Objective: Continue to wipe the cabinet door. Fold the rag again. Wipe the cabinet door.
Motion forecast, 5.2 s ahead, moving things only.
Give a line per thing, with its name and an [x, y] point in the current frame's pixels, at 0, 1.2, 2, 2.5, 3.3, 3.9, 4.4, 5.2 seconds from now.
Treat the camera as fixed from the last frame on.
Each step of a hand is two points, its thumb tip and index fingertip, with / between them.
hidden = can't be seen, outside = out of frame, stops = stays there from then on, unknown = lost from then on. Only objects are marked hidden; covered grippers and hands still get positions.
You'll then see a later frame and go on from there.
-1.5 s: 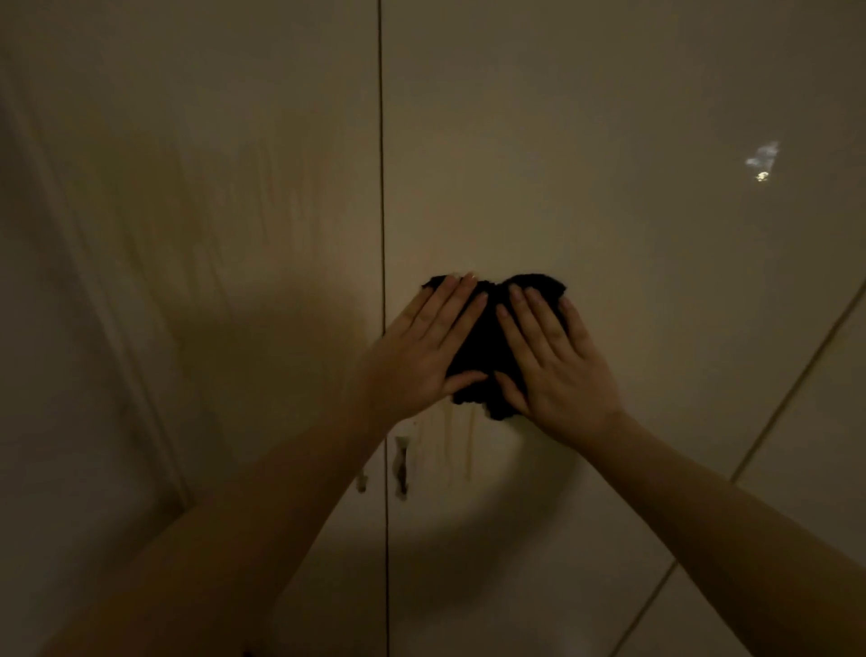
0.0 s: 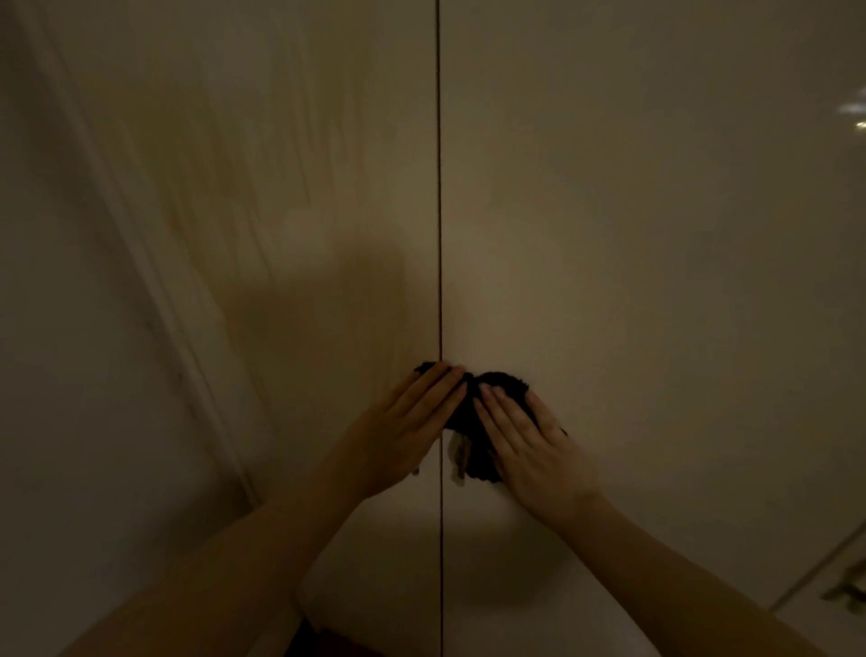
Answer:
black cleaning rag: [476, 415] [503, 489] [451, 312] [372, 263] [266, 201] [193, 155] [297, 91] [234, 96]
left hand: [438, 423]/[458, 379] [460, 466]/[454, 475] [380, 288]/[385, 283] [326, 201]/[342, 177] [208, 185]/[231, 149] [182, 80]/[211, 66] [282, 59]/[320, 27] [168, 98]/[159, 52]
right hand: [491, 449]/[484, 393] [525, 522]/[512, 473] [488, 347]/[459, 273] [416, 235]/[439, 134] [224, 79]/[252, 116] [207, 59]/[222, 24] [280, 125]/[308, 37] [219, 117]/[198, 32]

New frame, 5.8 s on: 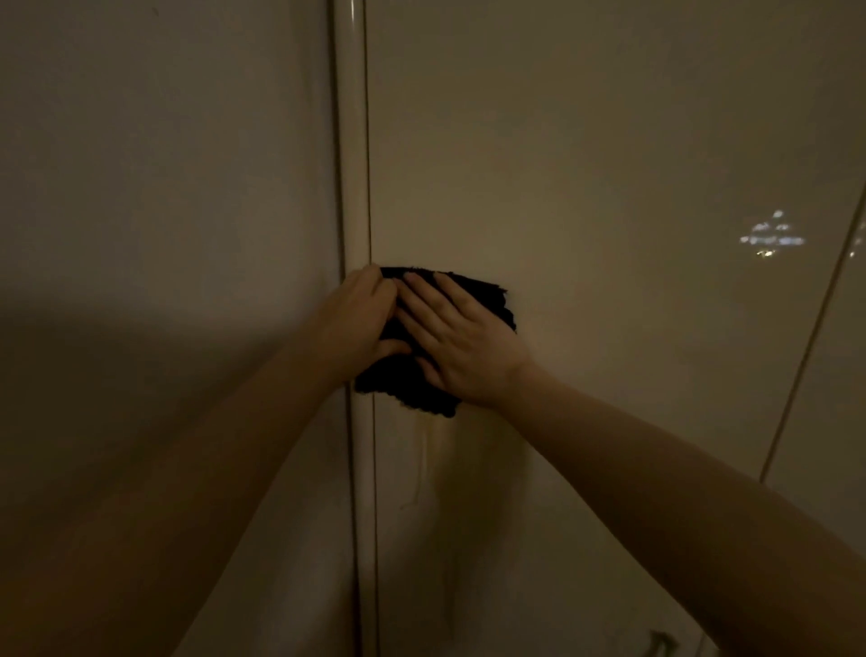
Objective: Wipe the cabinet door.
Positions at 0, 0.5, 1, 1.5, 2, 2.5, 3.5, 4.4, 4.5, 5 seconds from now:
black cleaning rag: [430, 339] [423, 442] [569, 317] [615, 420] [662, 531] [753, 336] [663, 593] [576, 625] [549, 629] [460, 625]
left hand: [413, 343]/[392, 307] [407, 474]/[388, 430] [551, 322]/[522, 281] [593, 424]/[559, 405] [650, 540]/[605, 515] [717, 349]/[683, 318] [629, 618]/[596, 589] [566, 656]/[533, 635] [535, 653]/[506, 627] [419, 615]/[421, 604]
right hand: [412, 353]/[401, 292] [416, 459]/[392, 409] [560, 326]/[535, 266] [596, 435]/[579, 369] [656, 549]/[629, 490] [746, 340]/[710, 278] [657, 610]/[618, 558] [582, 636]/[535, 605] [555, 647]/[504, 614] [468, 655]/[423, 615]

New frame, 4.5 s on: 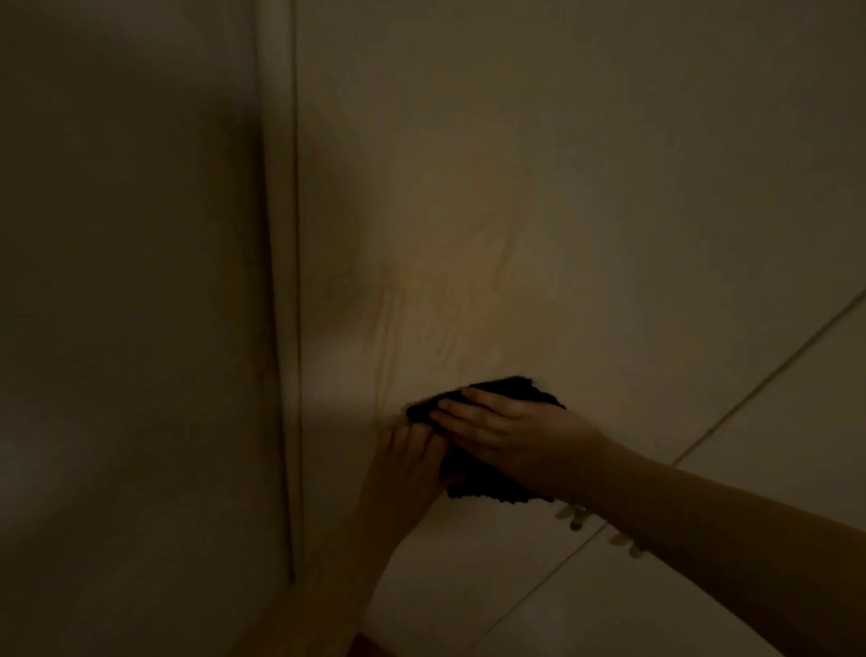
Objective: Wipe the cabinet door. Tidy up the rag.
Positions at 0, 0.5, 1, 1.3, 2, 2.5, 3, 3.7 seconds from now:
black cleaning rag: [489, 440] [390, 425] [375, 310] [433, 167] [565, 339] [439, 359] [486, 227] outside
left hand: [467, 461]/[440, 433] [346, 410]/[350, 400] [326, 336]/[317, 290] [354, 211]/[342, 122] [485, 365]/[483, 310] [370, 330]/[377, 333] [358, 215]/[365, 210] unknown
right hand: [491, 457]/[441, 418] [393, 452]/[347, 407] [364, 333]/[317, 272] [424, 185]/[379, 81] [554, 362]/[536, 277] [444, 388]/[405, 332] [505, 240]/[466, 220] unknown

